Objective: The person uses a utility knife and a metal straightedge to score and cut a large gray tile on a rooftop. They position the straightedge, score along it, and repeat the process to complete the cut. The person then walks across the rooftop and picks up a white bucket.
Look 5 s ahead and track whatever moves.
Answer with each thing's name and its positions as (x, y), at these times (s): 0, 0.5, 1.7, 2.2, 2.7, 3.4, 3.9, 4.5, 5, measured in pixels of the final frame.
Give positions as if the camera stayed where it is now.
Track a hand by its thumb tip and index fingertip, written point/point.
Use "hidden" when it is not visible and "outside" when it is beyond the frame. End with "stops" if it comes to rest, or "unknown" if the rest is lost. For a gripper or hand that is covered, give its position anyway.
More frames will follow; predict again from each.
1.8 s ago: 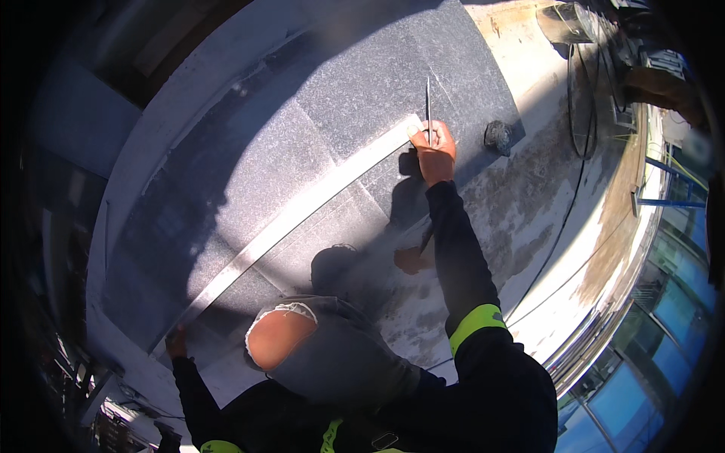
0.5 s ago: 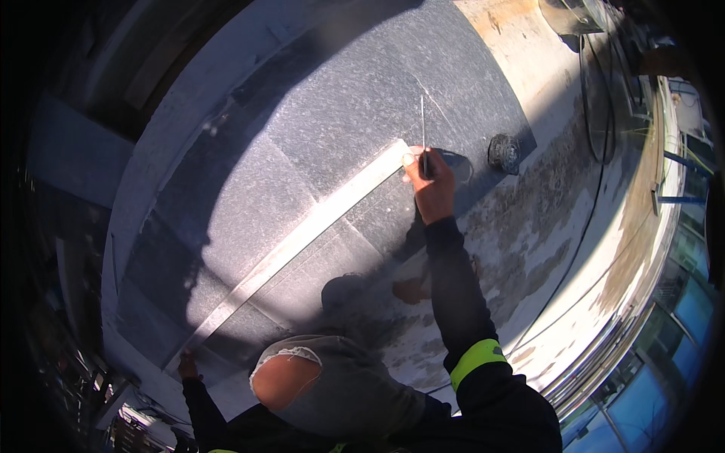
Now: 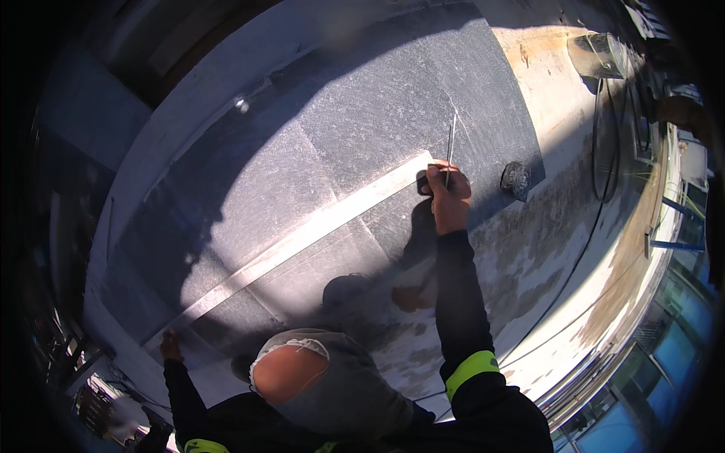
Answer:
long metal straightedge: (283, 249) (281, 255) (213, 292) (206, 306) (188, 314) (185, 320) (190, 318) (189, 321) (162, 332)
thin-bladed knife: (450, 153) (475, 153) (210, 120) (164, 321) (173, 313) (149, 331) (187, 302) (184, 306) (151, 334)
left hand: (183, 354)/(170, 327) (195, 311)/(189, 321) (197, 312)/(182, 326) (196, 314)/(176, 327) (180, 324)/(165, 333) (181, 322)/(167, 328) (182, 324)/(167, 333) (181, 324)/(165, 333) (188, 325)/(172, 322)
right hand: (431, 169)/(430, 165) (459, 164)/(456, 159) (238, 160)/(236, 137) (173, 319)/(160, 317) (185, 312)/(173, 312) (160, 332)/(149, 328) (200, 299)/(181, 305) (197, 308)/(180, 307) (159, 337)/(151, 332)

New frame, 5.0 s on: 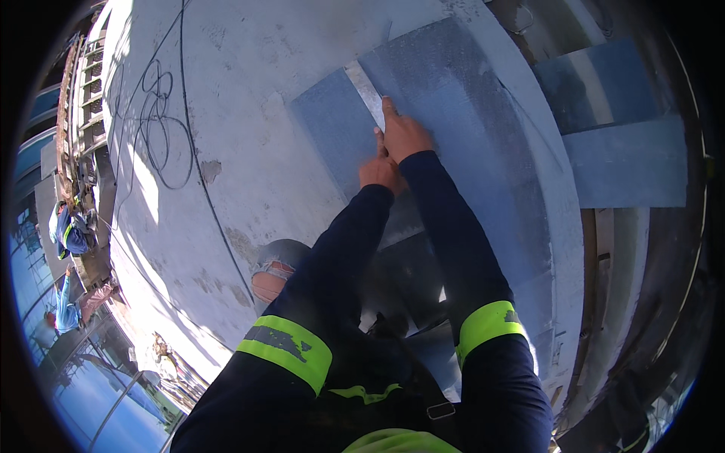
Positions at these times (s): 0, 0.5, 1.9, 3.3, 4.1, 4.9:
long metal straightedge: (374, 104) (434, 226) (423, 208) (451, 255) (437, 226) (452, 255)
thin-bladed knife: (386, 102) (425, 171) (386, 101) (465, 264) (446, 218) (474, 290)
left hand: (397, 176)/(393, 138) (415, 188)/(389, 132) (408, 191)/(395, 140) (414, 182)/(385, 126) (411, 179)/(383, 123) (410, 176)/(381, 120)
right hand: (388, 124)/(388, 99) (432, 197)/(427, 164) (390, 123)/(389, 101) (473, 290)/(469, 256) (453, 251)/(450, 216) (478, 306)/(477, 286)

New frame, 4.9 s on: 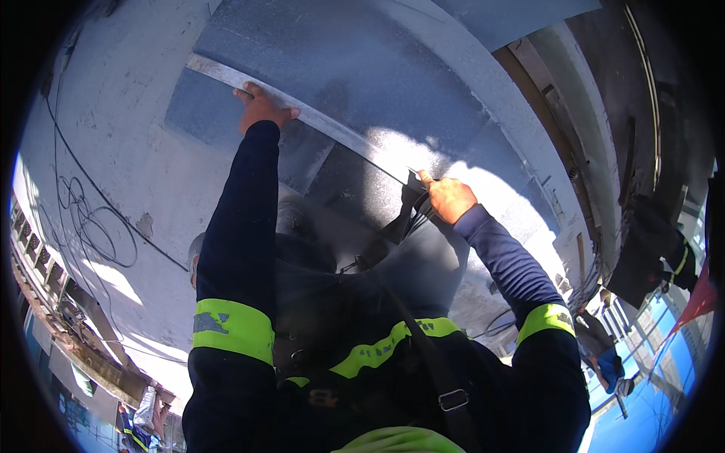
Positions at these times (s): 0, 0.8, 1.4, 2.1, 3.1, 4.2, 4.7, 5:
long metal straightedge: (379, 156) (386, 157) (393, 165) (402, 174) (445, 209) (411, 181) (408, 184) (407, 187)
thin-bladed knife: (420, 176) hidden hidden (529, 227) (500, 247) (503, 242) (518, 260) (512, 254)
left hand: (295, 110)/(241, 83) (300, 106)/(257, 79) (391, 180)/(371, 145) (383, 165)/(341, 132) (378, 163)/(345, 149) (371, 159)/(338, 132) (384, 171)/(341, 137) (381, 173)/(339, 137)
right hand: (433, 189)/(422, 171) (414, 170)/(414, 166) (415, 175)/(415, 171) (514, 236)/(515, 233) (489, 249)/(491, 248) (488, 246)/(492, 242) (515, 263)/(517, 254) (514, 262)/(513, 255)

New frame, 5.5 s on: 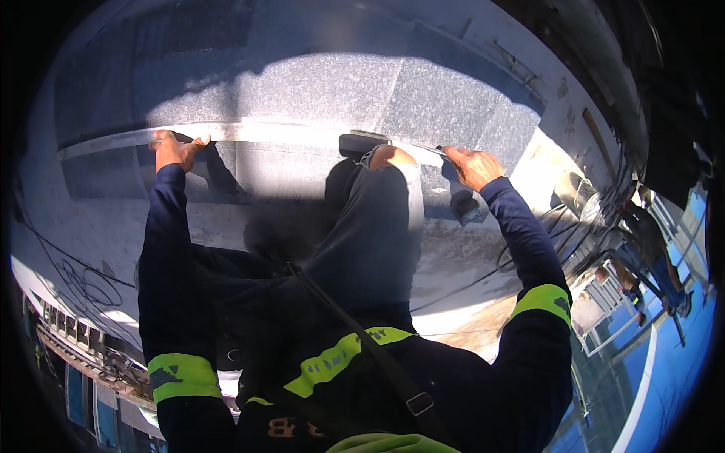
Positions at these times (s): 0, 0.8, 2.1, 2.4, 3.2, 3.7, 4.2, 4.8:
long metal straightedge: (255, 133) (233, 128) (209, 124) (230, 124) (203, 124) (209, 123) (233, 125) (222, 121)
thin-bladed knife: (442, 151) (415, 137) (247, 120) (399, 136) (197, 122) (209, 122) (403, 136) (307, 105)
left hand: (207, 138)/(154, 132) (216, 135)/(160, 129) stops
right hand: (461, 166)/(452, 154) (440, 149)/(431, 139) (276, 127)/(260, 113) (431, 146)/(406, 130) (218, 126)/(206, 112) (228, 133)/(217, 116) (442, 149)/(415, 133) (342, 131)/(322, 102)

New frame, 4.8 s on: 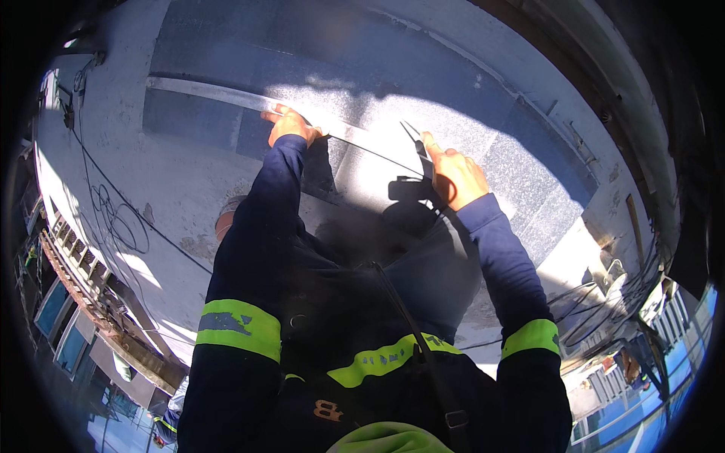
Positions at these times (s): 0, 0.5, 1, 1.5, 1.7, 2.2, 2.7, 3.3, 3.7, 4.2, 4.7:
long metal straightedge: (326, 122) (305, 118) (326, 127) (340, 127) (349, 126) (385, 145) (458, 180) (450, 183) (425, 168) (415, 166) (413, 168)
thin-bladed knife: (419, 135) (465, 167) (497, 193) (483, 277) (477, 278) (513, 201) (565, 249) (561, 260) (560, 260) stops
left hand: (322, 132)/(268, 106) (321, 125)/(269, 108) (312, 128)/(260, 104) (306, 123)/(255, 102) (312, 119)/(262, 95) (304, 125)/(312, 105) (425, 180)/(441, 158) (305, 135)/(319, 106) (269, 122)/(277, 95) (272, 118)/(281, 97) (270, 120)/(282, 99)
right hand: (443, 166)/(431, 136) (325, 130)/(322, 119) (519, 216)/(505, 194) (472, 283)/(477, 279) (462, 280)/(464, 278) (494, 204)/(495, 203) (554, 244)/(553, 242) (557, 251)/(555, 247) stops

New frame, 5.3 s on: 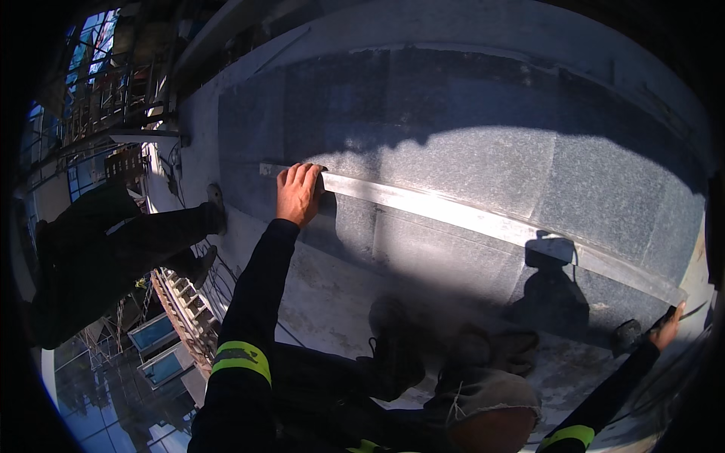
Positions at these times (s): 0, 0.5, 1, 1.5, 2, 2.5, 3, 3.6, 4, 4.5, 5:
long metal straightedge: (478, 221) (483, 222) (510, 229) (531, 235) (531, 234) (514, 231) (481, 220) (477, 218) (477, 218) (463, 213) (466, 214)
left hand: (319, 190)/(319, 167) (318, 189)/(321, 166) (309, 187)/(312, 164) (304, 184)/(310, 165) (305, 186)/(309, 164) (312, 190)/(313, 166) (317, 190)/(318, 167) (318, 189)/(320, 168) (319, 188)/(321, 167) (323, 191)/(303, 167) (322, 190)/(301, 166)

